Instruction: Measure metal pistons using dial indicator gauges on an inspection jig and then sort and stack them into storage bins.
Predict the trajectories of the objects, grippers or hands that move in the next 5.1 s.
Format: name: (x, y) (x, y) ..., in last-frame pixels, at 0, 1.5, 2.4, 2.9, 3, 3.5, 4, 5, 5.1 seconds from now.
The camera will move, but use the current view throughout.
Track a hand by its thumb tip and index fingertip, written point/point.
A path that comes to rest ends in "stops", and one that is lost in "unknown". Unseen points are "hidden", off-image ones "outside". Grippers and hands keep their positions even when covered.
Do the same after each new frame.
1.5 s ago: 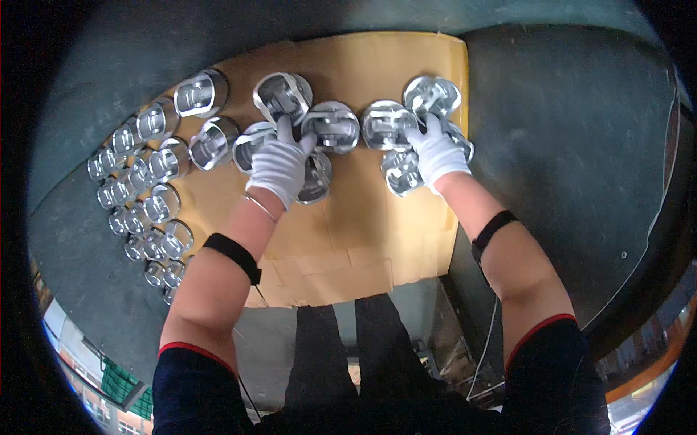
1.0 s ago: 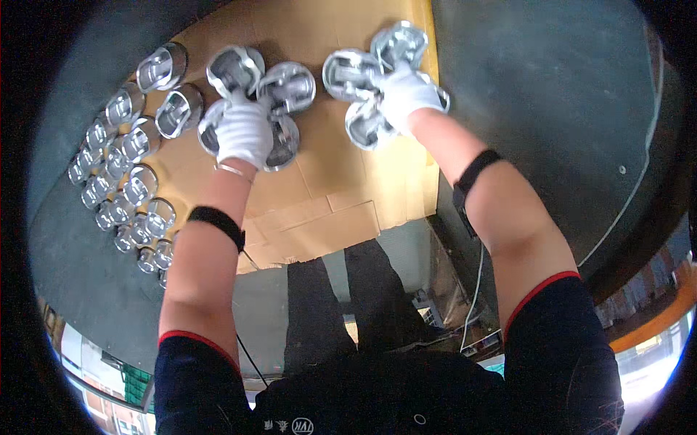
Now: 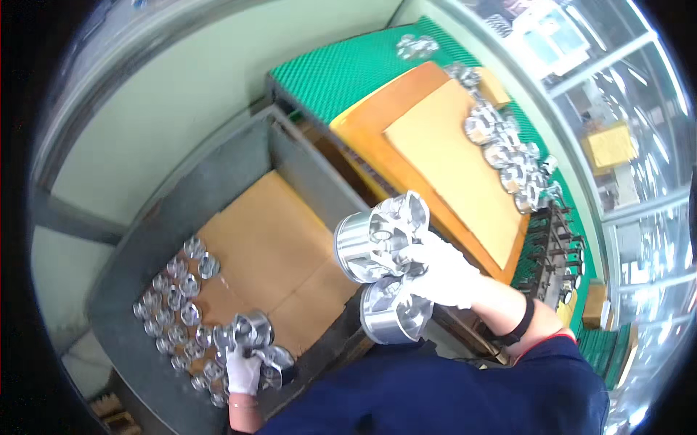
bunch of four metal pistons: (254, 348) (428, 130) stops
bunch of four metal pistons: (390, 264) (450, 90) stops
bunch of four metal pistons: hidden hidden (185, 344) (199, 332) (197, 335) (198, 336) (201, 333) (212, 332) (215, 332)
left hand: (260, 353)/(254, 344) (396, 171)/(401, 140) (246, 382)/(236, 366) (257, 368)/(241, 357) (252, 364)/(240, 357) (256, 361)/(246, 364) (248, 360)/(241, 366) (255, 371)/(249, 361) (256, 372)/(249, 362)
right hand: (409, 287)/(399, 259) (490, 125)/(485, 93) (222, 339)/(209, 337) (211, 342)/(202, 337) (213, 340)/(207, 341) (212, 334)/(206, 336) (214, 328)/(212, 332) (222, 330)/(219, 328) (229, 332)/(224, 329)

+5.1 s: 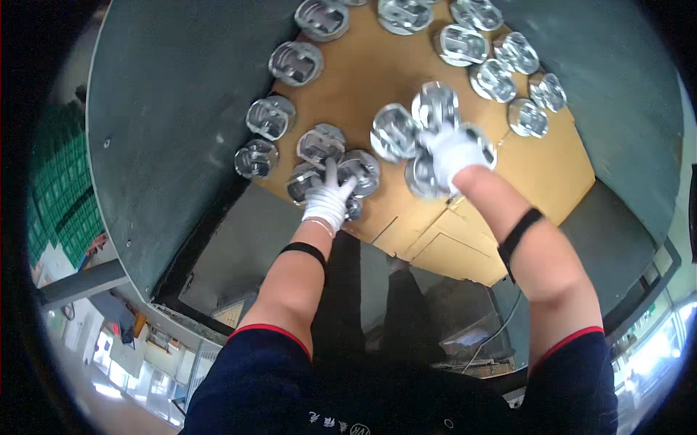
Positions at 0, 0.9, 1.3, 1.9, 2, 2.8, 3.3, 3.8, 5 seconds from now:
bunch of four metal pistons: (332, 173) (442, 341) (493, 379) (557, 413) (565, 406) (572, 390) stops
bunch of four metal pistons: (432, 139) (543, 426) (534, 421) (530, 427) (530, 427) (530, 427) hidden hidden hidden
metal piston: hidden hidden hidden (516, 427) (516, 427) (516, 427) (514, 420) outside outside
left hand: (340, 195)/(352, 175) (456, 342)/(471, 298) (492, 385)/(525, 355) (549, 415)/(563, 410) (556, 409)/(567, 404) outside outside outside (481, 430)/outside
right hand: (432, 161)/(426, 142) (519, 431)/(541, 403) (531, 419)/(537, 410) outside/(519, 433) outside outside (508, 419)/(506, 414) outside outside/(473, 428)

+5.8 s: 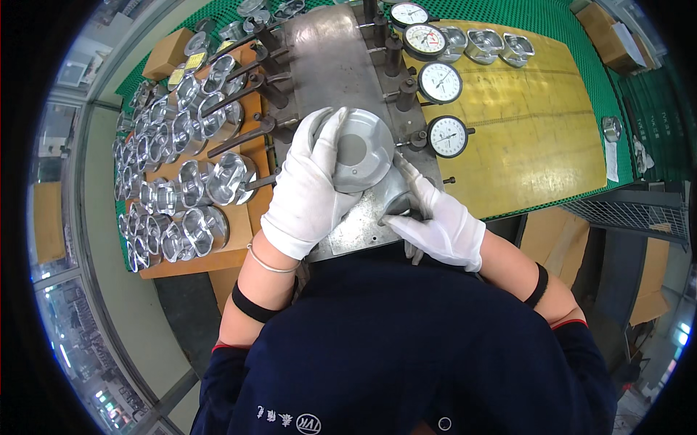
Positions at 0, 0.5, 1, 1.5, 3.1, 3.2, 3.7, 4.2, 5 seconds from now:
metal piston: (356, 150) (350, 149) (356, 154) (355, 151) (353, 151) (355, 156) (356, 151) (505, 131) (584, 131)
left hand: (354, 180)/(346, 108) (295, 142)/(289, 96) (357, 182)/(350, 117) (358, 181)/(348, 113) (350, 184)/(340, 116) (352, 185)/(344, 117) (352, 181)/(347, 113) unknown
right hand: (392, 227)/(396, 161) (396, 212)/(400, 157) (394, 220)/(397, 164) (390, 216)/(398, 159) (391, 211)/(400, 162) (391, 220)/(401, 163) (389, 219)/(400, 157) (385, 221)/(398, 160) (584, 131)/(579, 125)

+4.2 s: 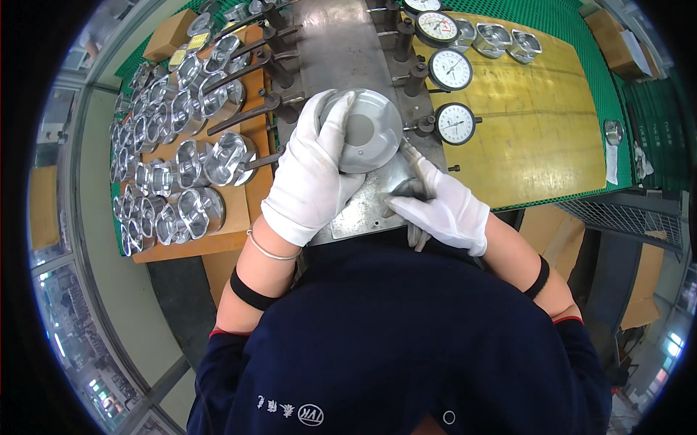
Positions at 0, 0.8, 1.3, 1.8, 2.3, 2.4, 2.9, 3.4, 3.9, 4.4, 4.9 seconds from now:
metal piston: (516, 122) (590, 131) (616, 135) (607, 129) stops
metal piston: (200, 211) (200, 211) (213, 191) (207, 212) (362, 167) (365, 162) (365, 136) stops
right hand: (390, 205)/(405, 144) (588, 131)/(583, 124) (600, 138)/(600, 135) (529, 123)/(519, 91) (384, 201)/(356, 118) (389, 195)/(364, 113) (402, 210)/(406, 149) (397, 211)/(404, 145) (395, 208)/(404, 140) (393, 207)/(407, 137) (395, 207)/(409, 134)

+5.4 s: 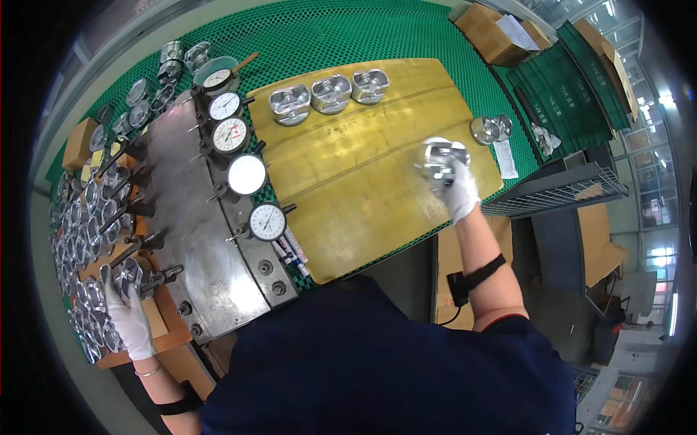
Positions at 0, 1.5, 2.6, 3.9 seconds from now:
metal piston: (442, 164) (473, 169) stops
metal piston: (133, 278) (217, 271) (209, 245) (342, 220)
left hand: (129, 285)/(111, 267) (219, 299)/(186, 255) (213, 272)/(179, 222) (145, 284)/(133, 252)
right hand: (452, 161)/(439, 156) (236, 301)/(200, 247) (241, 306)/(245, 240) (331, 244)/(328, 217)

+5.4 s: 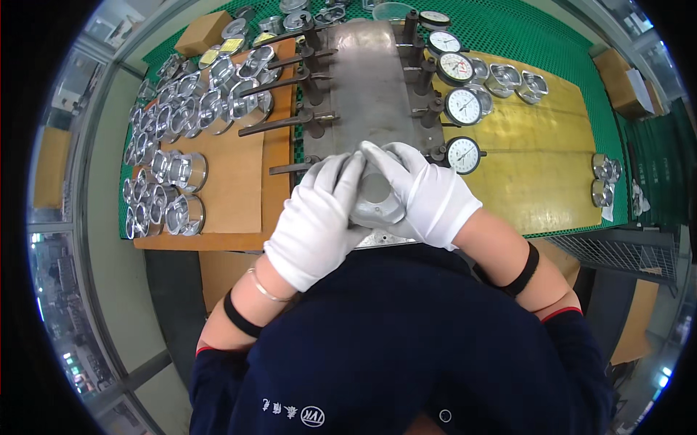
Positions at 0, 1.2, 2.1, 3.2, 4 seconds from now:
metal piston: (377, 190) hidden (539, 135) (507, 109) (507, 109)
metal piston: (185, 215) (185, 215) (186, 205) (367, 199) (380, 154)
right hand: (390, 220)/(376, 146) (400, 225)/(414, 166) (539, 143)/(532, 135) (375, 240)/(372, 144) (403, 223)/(415, 169)

